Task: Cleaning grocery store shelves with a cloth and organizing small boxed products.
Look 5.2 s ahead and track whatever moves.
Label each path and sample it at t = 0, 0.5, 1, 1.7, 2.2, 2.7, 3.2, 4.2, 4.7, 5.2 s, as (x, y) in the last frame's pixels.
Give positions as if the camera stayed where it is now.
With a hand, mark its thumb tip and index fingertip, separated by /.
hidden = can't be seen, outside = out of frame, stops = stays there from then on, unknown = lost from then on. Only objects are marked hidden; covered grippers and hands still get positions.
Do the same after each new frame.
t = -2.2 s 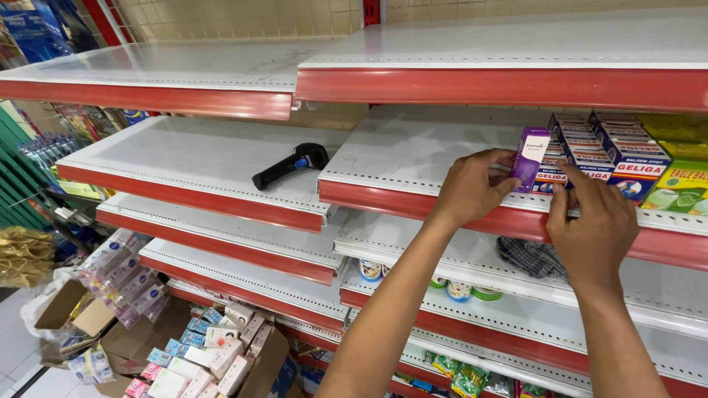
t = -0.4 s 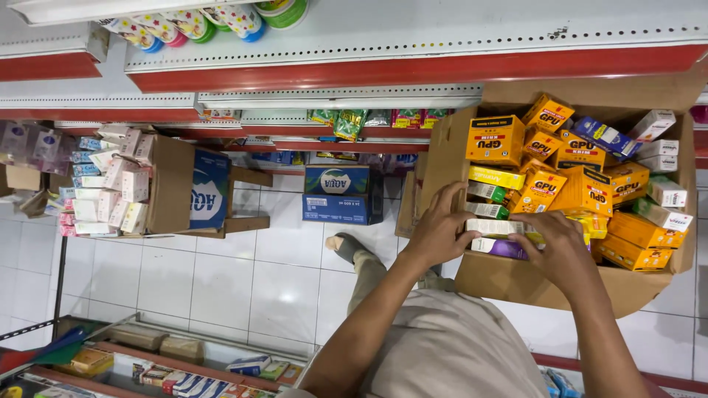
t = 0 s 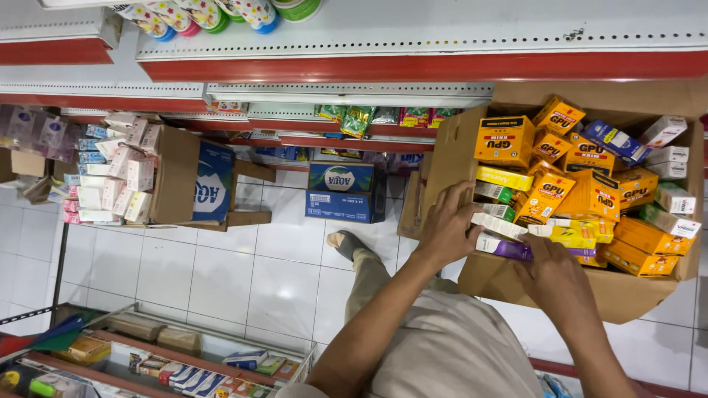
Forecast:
purple and white Aromatic box: (504, 248) (503, 250) (461, 200) (270, 136) (256, 139) (235, 138) (253, 158) (256, 141) (263, 138) (264, 151)
gray checkered cloth: outside outside outside outside (249, 166) (248, 117) (242, 131) (255, 164) (255, 164) (252, 156)
left hand: (481, 231)/(480, 214) (479, 230)/(476, 218) (446, 206)/(458, 187) (259, 130)/(275, 125) (248, 133)/(260, 130) (220, 129)/(249, 126) (231, 139)/(253, 123) (247, 139)/(259, 137) (250, 136)/(267, 138) (253, 134)/(272, 135)
right hand: (515, 267)/(526, 241) (525, 262)/(529, 246) (484, 225)/(490, 213) outside (249, 175)/(234, 147) (239, 120)/(239, 99) (243, 147)/(229, 120) (259, 184)/(239, 159) (258, 175)/(242, 149) (255, 166)/(238, 139)

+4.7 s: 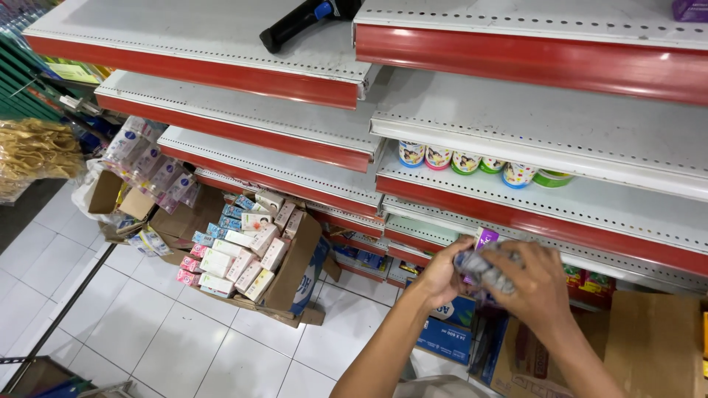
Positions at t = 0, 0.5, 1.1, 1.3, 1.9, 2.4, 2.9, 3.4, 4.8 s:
purple and white Aromatic box: (483, 247) (471, 257) (473, 246) (474, 261) (473, 252) (472, 255) (481, 252) (481, 258) (466, 251)
gray checkered cloth: (487, 271) (489, 263) (475, 281) (492, 234) (483, 286) (483, 270) (541, 229) (513, 254) (486, 270)
left hand: (468, 240)/(481, 246) (462, 238)/(484, 244) (464, 236)/(490, 252) (467, 240)/(490, 250) (462, 234)/(485, 244) (464, 240)/(477, 249) (482, 263)/(482, 243) (481, 265)/(485, 248) (458, 237)/(461, 238)
right hand: (484, 282)/(485, 256) (486, 273)/(489, 247) (472, 291)/(471, 265) (491, 248)/(497, 224) (483, 297)/(480, 272) (480, 280)/(482, 257) (532, 234)/(548, 214) (507, 257)/(526, 238) (480, 279)/(498, 245)

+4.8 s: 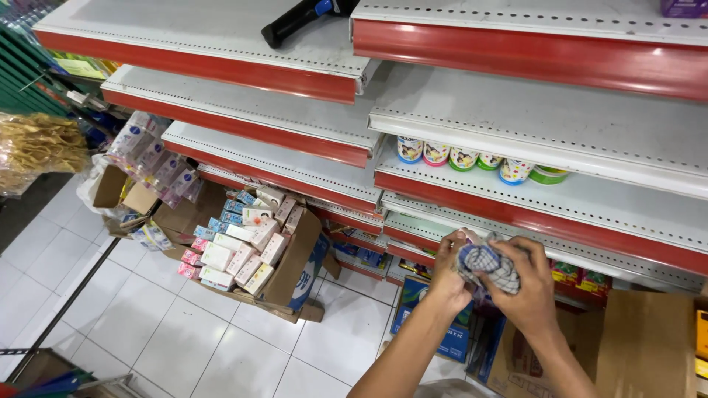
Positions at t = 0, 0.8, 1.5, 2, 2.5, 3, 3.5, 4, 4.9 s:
purple and white Aromatic box: (467, 245) (403, 208) (322, 205) (350, 205) (406, 222) (461, 224) (464, 208) (455, 208) (507, 198)
gray checkered cloth: (487, 265) (568, 109) stops
black barcode scanner: (312, 13) (312, 13) outside (354, 105) (458, 299) (502, 301) (488, 289) (477, 285) outside
left hand: (459, 231)/(462, 233) (392, 207)/(400, 200) (311, 208)/(317, 198) (341, 207)/(345, 197) (397, 225)/(401, 208) (450, 225)/(455, 210) (452, 207)/(459, 194) (444, 208)/(451, 194) (511, 216)/(500, 189)
right hand: (481, 272)/(499, 238) (479, 140)/(501, 124) (272, 70)/(275, 37) (393, 170)/(406, 157) (460, 344)/(459, 324) (493, 339)/(498, 326) (474, 321)/(482, 308) (462, 317)/(471, 305) (706, 134)/outside

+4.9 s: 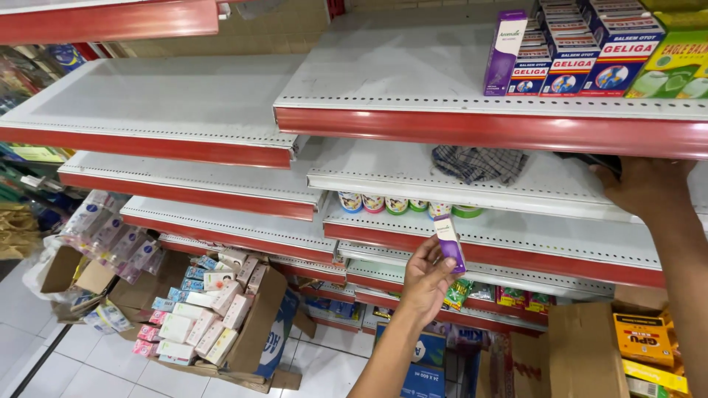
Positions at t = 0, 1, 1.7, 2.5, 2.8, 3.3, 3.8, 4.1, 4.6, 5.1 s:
purple and white Aromatic box: (449, 244) (517, 63) (505, 62) (503, 56) (505, 55) (502, 52) (499, 47) (499, 49) (498, 48) (518, 59)
black barcode scanner: (597, 163) (634, 172) stops
left hand: (453, 261)/(444, 236) (493, 103)/(487, 81) (485, 105)/(482, 88) (485, 101)/(481, 85) (485, 100)/(481, 83) (484, 104)/(478, 78) (483, 115)/(469, 65) (483, 108)/(475, 69) (482, 107)/(474, 68) (472, 216)/(475, 189)
right hand: (596, 177)/(617, 129) (503, 113)/(521, 102) (501, 106)/(508, 100) (495, 110)/(505, 105) (493, 112)/(503, 105) (488, 112)/(499, 103) (489, 117)/(495, 101) (478, 118)/(494, 97) (479, 118)/(497, 99) (487, 287)/(494, 273)

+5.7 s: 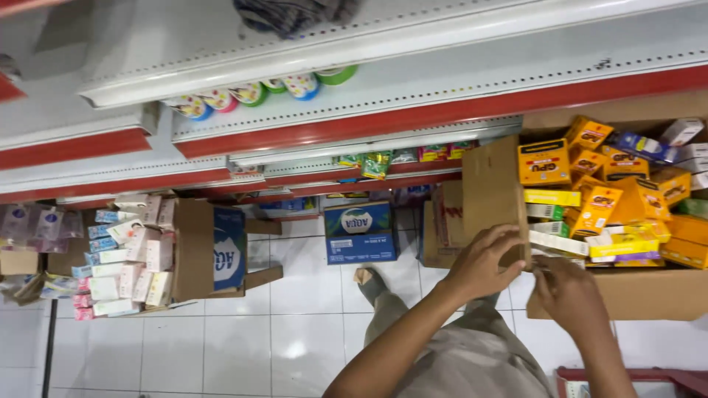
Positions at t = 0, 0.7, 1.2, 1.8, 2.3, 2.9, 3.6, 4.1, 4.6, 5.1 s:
purple and white Aromatic box: (628, 258) (603, 258) (668, 227) (318, 228) (281, 231) (334, 227) (332, 230) (334, 235) (309, 235) (275, 227)
gray checkered cloth: (297, 13) (297, 13) (297, 13) (297, 13) (274, 119) (331, 178) (345, 236) (344, 209) (315, 214) (298, 261)
slim white box: (558, 242) (548, 244) (550, 247) hidden hidden (509, 281) stops
left hand: (521, 265)/(520, 241) (529, 253)/(528, 230) (526, 247)/(518, 226) (297, 215)/(324, 196) (271, 215)/(290, 195) (321, 211)/(337, 202) (321, 222)/(329, 213) (320, 213)/(335, 202) (301, 211)/(316, 198) (267, 213)/(289, 200)
right hand: (537, 273)/(542, 259) (613, 264)/(636, 245) (680, 240)/(704, 235) (325, 153)/(331, 122) (261, 130)/(251, 91) (327, 179)/(323, 162) (340, 243)/(329, 228) (344, 211)/(334, 196) (311, 218)/(299, 203) (289, 265)/(276, 248)

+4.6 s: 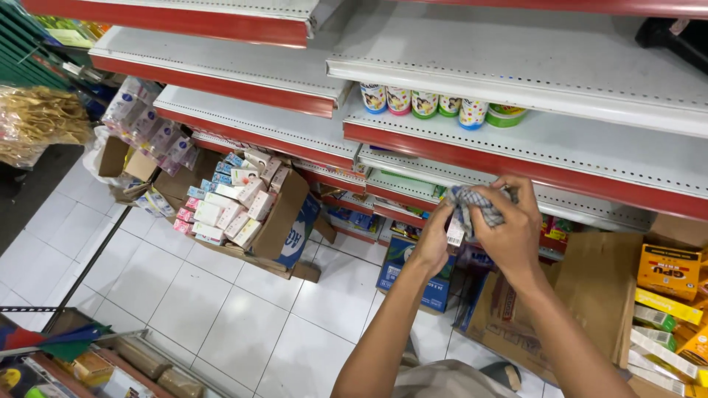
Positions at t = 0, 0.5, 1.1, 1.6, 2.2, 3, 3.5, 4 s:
purple and white Aromatic box: (457, 223) (428, 205) (441, 198) (457, 213) (460, 219) (462, 242) (463, 218) (475, 216)
gray checkered cloth: (478, 206) (435, 242) (449, 219) (483, 184) (498, 186) (476, 224) (491, 215) (506, 206)
left hand: (451, 202)/(468, 197) (419, 192)/(440, 189) (427, 190)/(444, 189) (446, 196)/(458, 199) (447, 200)/(473, 200) (452, 215)/(473, 213) (471, 228)/(469, 207) (463, 225)/(468, 205)
right hand: (476, 207)/(477, 188) (432, 241)/(430, 220) (451, 218)/(447, 199) (477, 191)/(479, 170) (501, 180)/(503, 165) (472, 233)/(468, 216) (479, 215)/(487, 193) (493, 201)/(494, 193)

